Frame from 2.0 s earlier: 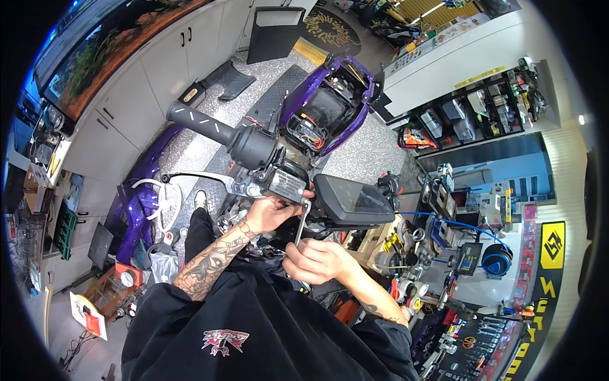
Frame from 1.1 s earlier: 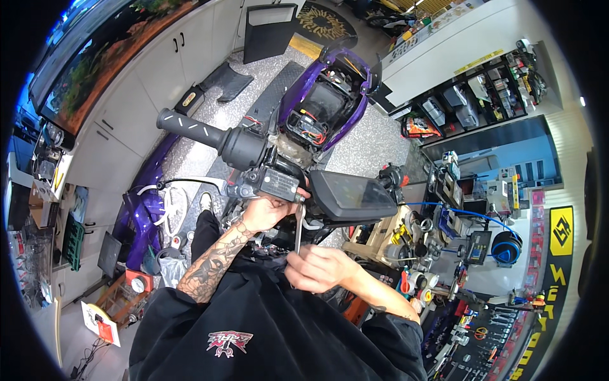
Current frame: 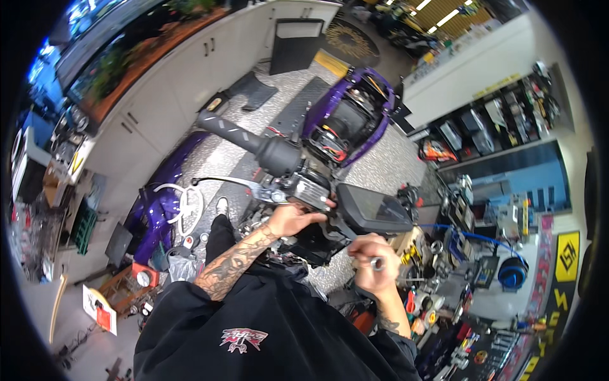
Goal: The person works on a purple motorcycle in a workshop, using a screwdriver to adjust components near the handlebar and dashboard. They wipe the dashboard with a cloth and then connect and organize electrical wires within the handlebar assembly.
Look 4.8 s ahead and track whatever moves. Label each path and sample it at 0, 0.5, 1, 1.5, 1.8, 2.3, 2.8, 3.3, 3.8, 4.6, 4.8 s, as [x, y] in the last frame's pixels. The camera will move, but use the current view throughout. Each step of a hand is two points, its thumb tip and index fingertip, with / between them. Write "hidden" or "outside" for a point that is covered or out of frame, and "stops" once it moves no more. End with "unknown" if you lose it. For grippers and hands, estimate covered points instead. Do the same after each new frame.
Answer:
silver wrench: [350, 235] [331, 241] [320, 237] [348, 235] [332, 237] [319, 235] [318, 235] [324, 231] [344, 218] [337, 240] [327, 232]
left hand: [324, 222]/[333, 206] [319, 217]/[330, 202] [318, 215]/[328, 203] [321, 219]/[330, 203] [321, 217]/[328, 203] [322, 220]/[332, 205] [314, 216]/[323, 201] [313, 216]/[315, 202] [321, 219]/[316, 207] [337, 214]/[338, 191] [339, 211]/[339, 195]
right hand: [355, 251]/[358, 249] [325, 272]/[324, 263] [310, 264]/[306, 260] [353, 247]/[354, 245] [335, 259]/[330, 250] [310, 262]/[304, 257] [311, 263]/[311, 259] [303, 265]/[318, 251] [343, 220]/[349, 211] [324, 263]/[338, 248] [315, 255]/[324, 248]

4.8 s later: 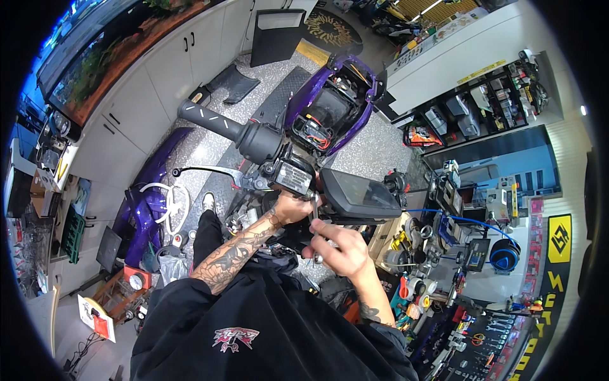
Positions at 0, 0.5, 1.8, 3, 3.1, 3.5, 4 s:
silver wrench: [315, 221] [307, 223] [314, 229] [327, 197] [325, 197] [334, 221] [297, 241]
black motorcycle handlebar with dashboard: [359, 194] [358, 196] [357, 199] [357, 206] [358, 208] [354, 211] [351, 207]
left hand: [326, 199]/[325, 183] [326, 194]/[323, 183] [320, 188]/[315, 185] [328, 197]/[315, 188] [327, 198]/[315, 190] [320, 218]/[308, 196] [318, 221]/[319, 194]
right hand: [304, 245]/[313, 238] [288, 253]/[299, 252] [290, 250]/[334, 214] [358, 219]/[360, 202] [360, 221]/[358, 204] [312, 238]/[349, 221] [289, 248]/[282, 240]

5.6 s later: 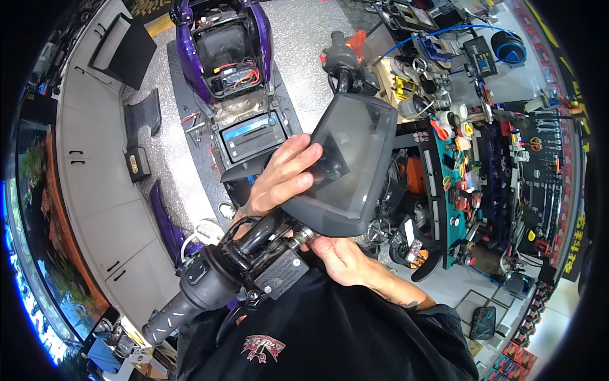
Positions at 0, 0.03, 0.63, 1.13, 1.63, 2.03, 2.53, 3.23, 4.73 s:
silver wrench: hidden hidden hidden [344, 243] [328, 244] [331, 243] [382, 148] [361, 125] [365, 136]
black motorcycle handlebar with dashboard: [344, 164] [342, 164] [327, 159] [332, 161] [325, 162] [326, 159] [298, 154] [233, 157] [281, 201]
left hand: [311, 207]/[310, 174] [312, 209]/[311, 175] [316, 214]/[327, 180] [313, 233]/[336, 177] [315, 221]/[301, 153] [279, 186]/[259, 157] [357, 331]/[352, 294] [326, 64]/[326, 87] [322, 143]/[325, 143]
right hand: [312, 238]/[303, 246] [312, 239]/[304, 247] [325, 243]/[323, 259] [335, 245]/[345, 273] [334, 245]/[336, 272] [346, 255]/[344, 261] [391, 160]/[387, 163] [369, 139]/[364, 141] [375, 147]/[388, 168]

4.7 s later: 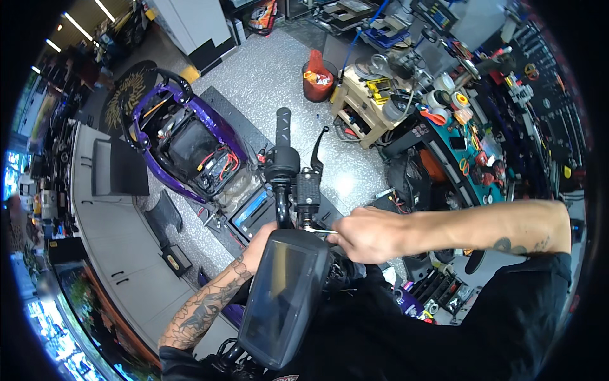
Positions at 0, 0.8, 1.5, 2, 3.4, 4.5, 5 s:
silver wrench: [324, 231] [338, 235] [336, 235] [332, 237] [447, 193] hidden hidden
gray cloth: hidden hidden hidden hidden [295, 283] [443, 263] [474, 250]
black motorcycle handlebar with dashboard: [285, 295] [303, 298] [295, 296] [277, 302] stops
left hand: [296, 240]/[301, 235] [311, 240]/[312, 241] [308, 241]/[307, 242] [197, 252]/[188, 224] [291, 291]/[284, 296] [495, 273]/[491, 275] [492, 236]/[481, 233]
right hand: [336, 240]/[361, 250] [344, 243]/[354, 237] [341, 244]/[348, 238] [338, 252]/[345, 251] [445, 199]/[443, 192] [444, 241]/[434, 226] [471, 242]/[473, 237]

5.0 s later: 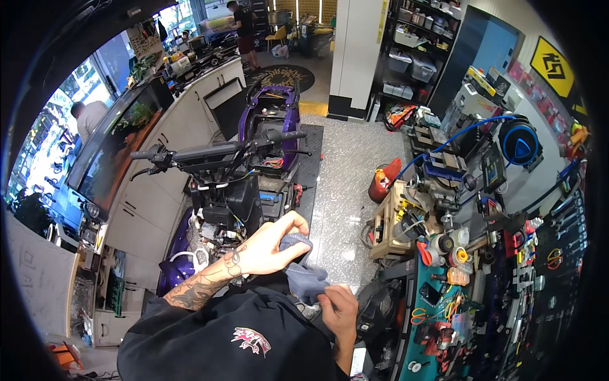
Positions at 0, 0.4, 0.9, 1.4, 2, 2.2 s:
gray cloth: [303, 273] [253, 217] [255, 178] [235, 195] [234, 190] [238, 198]
left hand: [310, 244]/[304, 230] [199, 195]/[220, 196] [278, 174]/[275, 160] [244, 187]/[229, 169] [226, 179]/[221, 173] [226, 186]/[219, 180]
right hand: [319, 295]/[325, 292] [315, 222]/[319, 210] [281, 123]/[282, 122] [301, 161]/[300, 156] [292, 168]/[297, 158] [290, 168]/[294, 160]

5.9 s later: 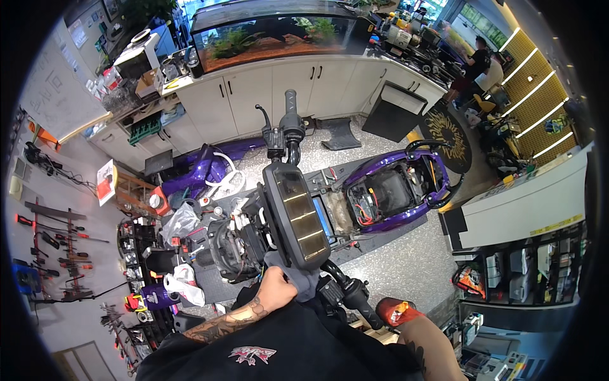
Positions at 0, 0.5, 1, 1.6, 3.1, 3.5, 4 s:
gray cloth: [297, 276] [270, 282] [244, 204] [251, 207] [196, 234] [221, 274] [270, 297]
left hand: [304, 278]/[302, 276] [262, 286]/[271, 277] [258, 191]/[257, 187] [279, 188]/[279, 176] [212, 227]/[208, 219] [223, 276]/[217, 265] [215, 281]/[214, 270]

